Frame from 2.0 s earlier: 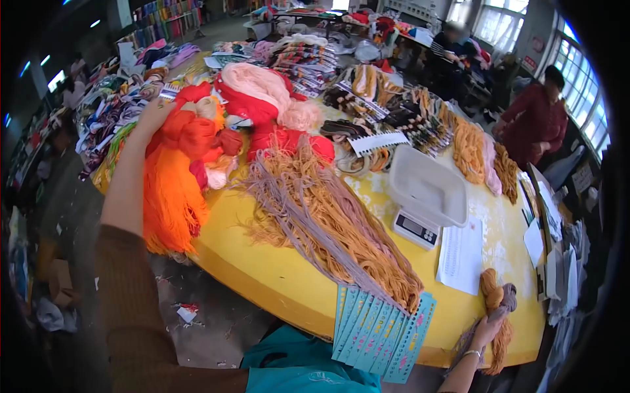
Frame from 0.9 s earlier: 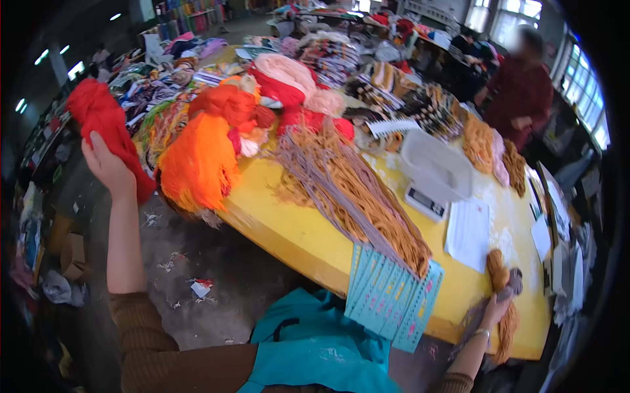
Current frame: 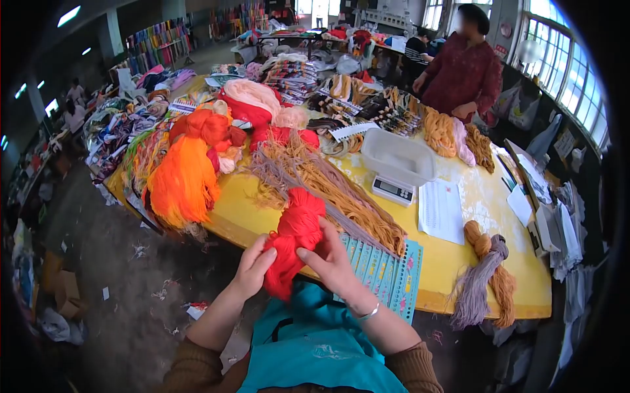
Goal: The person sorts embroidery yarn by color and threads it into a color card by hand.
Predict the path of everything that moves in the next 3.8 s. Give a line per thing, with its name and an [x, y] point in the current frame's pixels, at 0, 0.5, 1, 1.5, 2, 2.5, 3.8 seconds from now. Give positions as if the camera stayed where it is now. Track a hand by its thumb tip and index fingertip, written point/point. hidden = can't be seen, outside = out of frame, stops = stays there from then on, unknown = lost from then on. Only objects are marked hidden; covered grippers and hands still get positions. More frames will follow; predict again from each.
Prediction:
red yarn skein: [294, 236] [309, 227] [298, 242] [276, 222] [235, 230] [262, 196] [271, 255]
left hand: [272, 246]/[282, 237] [296, 229]/[306, 205] [284, 223]/[293, 214] [263, 216]/[271, 204] [233, 215]/[248, 204] [219, 275]/[233, 276] [254, 226]/[271, 222]
right hand: [298, 252]/[311, 216] [311, 240]/[321, 213] [319, 232]/[316, 218] [276, 240]/[290, 205] [244, 241]/[249, 193] [290, 186]/[282, 188] [427, 229]/[431, 218]

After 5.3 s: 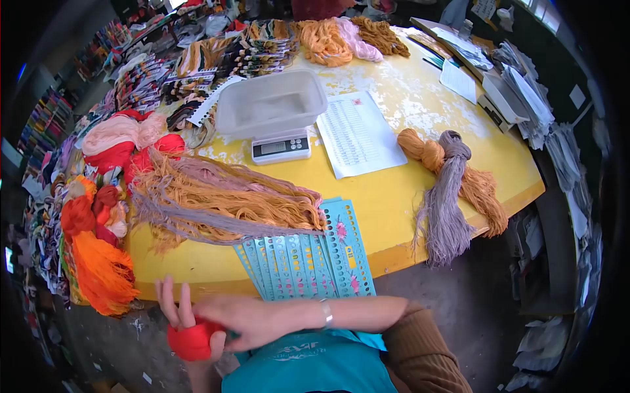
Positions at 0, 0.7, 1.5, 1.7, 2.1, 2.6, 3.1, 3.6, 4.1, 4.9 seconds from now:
red yarn skein: [194, 339] [200, 340] [156, 339] [182, 333] [207, 318] [212, 305] stops
left hand: [224, 330]/[183, 285] [166, 328]/[194, 307] [102, 328]/[113, 322] [156, 315]/[166, 309] [200, 304]/[214, 289] [206, 291]/[224, 279] [208, 289]/[222, 277] [209, 288]/[227, 278] [214, 291]/[229, 281] [216, 291]/[226, 278]
right hand: [230, 345]/[200, 319] [233, 354]/[225, 342] [224, 344]/[216, 337] [223, 333]/[215, 327] [225, 304]/[224, 300] [235, 288]/[234, 290] [238, 283]/[236, 288] [226, 292]/[227, 291] [227, 291]/[224, 289] [234, 287]/[233, 288]

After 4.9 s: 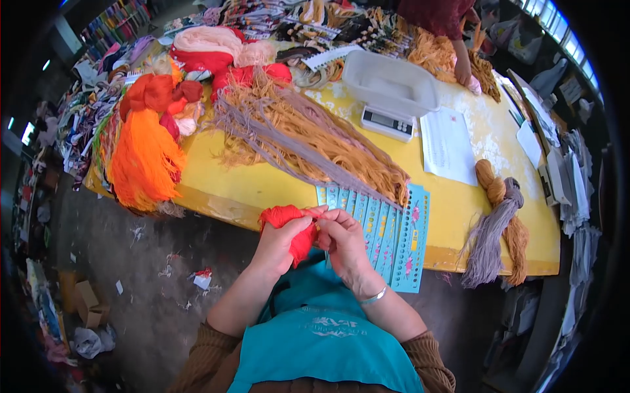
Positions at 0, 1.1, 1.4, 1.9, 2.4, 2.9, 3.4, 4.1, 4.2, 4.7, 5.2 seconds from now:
red yarn skein: [293, 230] [287, 234] [287, 233] [290, 234] [289, 235] [292, 233] [298, 229] [304, 228] [305, 229] [310, 228] [294, 225]
right hand: [323, 220]/[323, 220] [309, 228]/[308, 225] [324, 223]/[321, 224] [320, 225]/[318, 225] [316, 229]/[316, 229] [317, 230]/[313, 231] [340, 216]/[329, 215] [345, 213]/[332, 215] [345, 214]/[333, 216] [347, 212]/[335, 214] [342, 216]/[329, 218]

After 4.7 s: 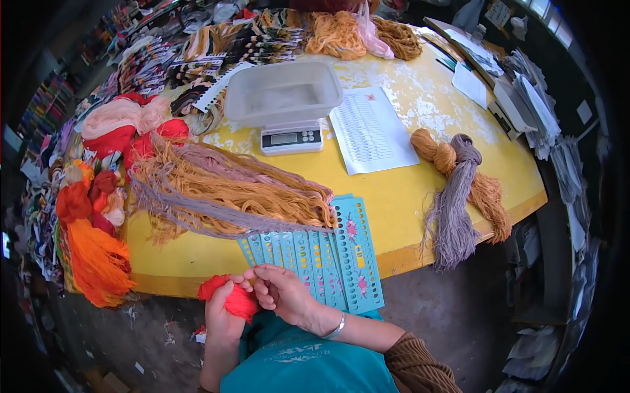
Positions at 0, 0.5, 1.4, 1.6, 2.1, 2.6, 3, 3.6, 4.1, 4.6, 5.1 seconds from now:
red yarn skein: [231, 297] [216, 298] [205, 309] [206, 308] [207, 308] [207, 307] [207, 307] [211, 306] [218, 314] stops
left hand: [226, 285]/[238, 281] [224, 288]/[236, 286] [223, 300]/[227, 295] [225, 301]/[228, 295] [225, 300]/[227, 292] [228, 300]/[228, 295] [228, 301]/[228, 296] [228, 298]/[232, 295] [211, 298]/[237, 285] [207, 299]/[230, 285] [211, 301]/[232, 286]
right hand: [260, 269]/[249, 275] [257, 275]/[245, 281] [244, 295]/[236, 304] [245, 294]/[236, 303] [241, 295]/[238, 301] [243, 292]/[238, 300] [243, 292]/[239, 301] [242, 295]/[241, 303] [232, 304]/[231, 304] [240, 297]/[241, 302] [241, 297]/[239, 301]

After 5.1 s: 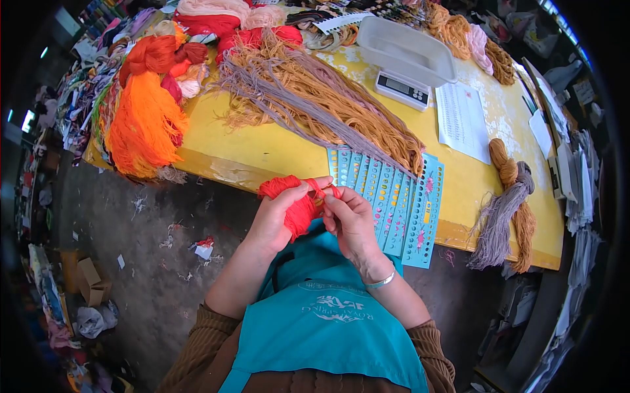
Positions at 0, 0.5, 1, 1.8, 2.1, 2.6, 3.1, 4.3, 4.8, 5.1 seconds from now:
red yarn skein: [293, 204] [295, 203] [239, 206] [141, 222] [240, 192] [285, 176] [283, 173] [291, 165] [280, 165] [284, 163]
thin bunch of red yarn strands: hidden hidden [304, 196] [498, 168] [423, 169] [415, 171] [416, 173] [420, 174] [415, 174] [414, 174]
left hand: [301, 186]/[324, 182] [311, 190]/[326, 183] [199, 171]/[198, 179] [122, 201]/[134, 174] [278, 180]/[288, 161] [321, 157]/[322, 162] [321, 151]/[321, 154] [321, 151]/[321, 153] [314, 143]/[313, 151] [321, 140]/[320, 148]
right hand: [331, 195]/[326, 199] [320, 198]/[321, 200] [336, 193]/[332, 195] [525, 116]/[521, 104] [340, 175]/[333, 143] [330, 169]/[328, 155] [341, 151]/[341, 148] [338, 153]/[340, 147] [335, 151]/[339, 148] [332, 150]/[340, 149]

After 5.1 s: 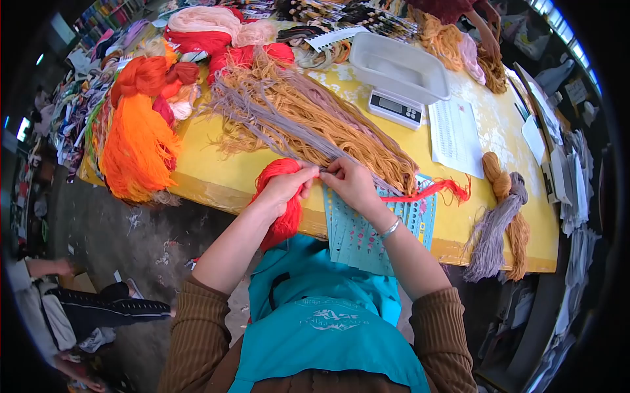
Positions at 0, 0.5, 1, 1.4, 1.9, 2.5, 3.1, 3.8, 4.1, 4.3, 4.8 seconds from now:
red yarn skein: [279, 192] [291, 187] [217, 191] [252, 181] [262, 174] [218, 150] [281, 208] [280, 205] [280, 203] [280, 203] [287, 209]
thin bunch of red yarn strands: [408, 198] [408, 198] [266, 168] [288, 176] [298, 175] [274, 150] [257, 145] stops
left hand: [315, 167]/[314, 175] [332, 179]/[330, 185] [189, 143]/[192, 150] [287, 177]/[284, 168] [300, 175]/[294, 169] [230, 104]/[239, 103] [286, 181]/[318, 177] [309, 195]/[313, 175] [310, 194]/[314, 176] [304, 194]/[311, 177] [296, 182]/[322, 179]
right hand: [326, 177]/[334, 174] [326, 171]/[330, 167] [326, 174]/[332, 170] [328, 180]/[330, 174] [333, 178]/[333, 173] [326, 183]/[330, 172] [318, 190]/[314, 193] [325, 198]/[322, 199] [326, 197]/[323, 198] [328, 195]/[326, 196] [317, 200]/[318, 199]

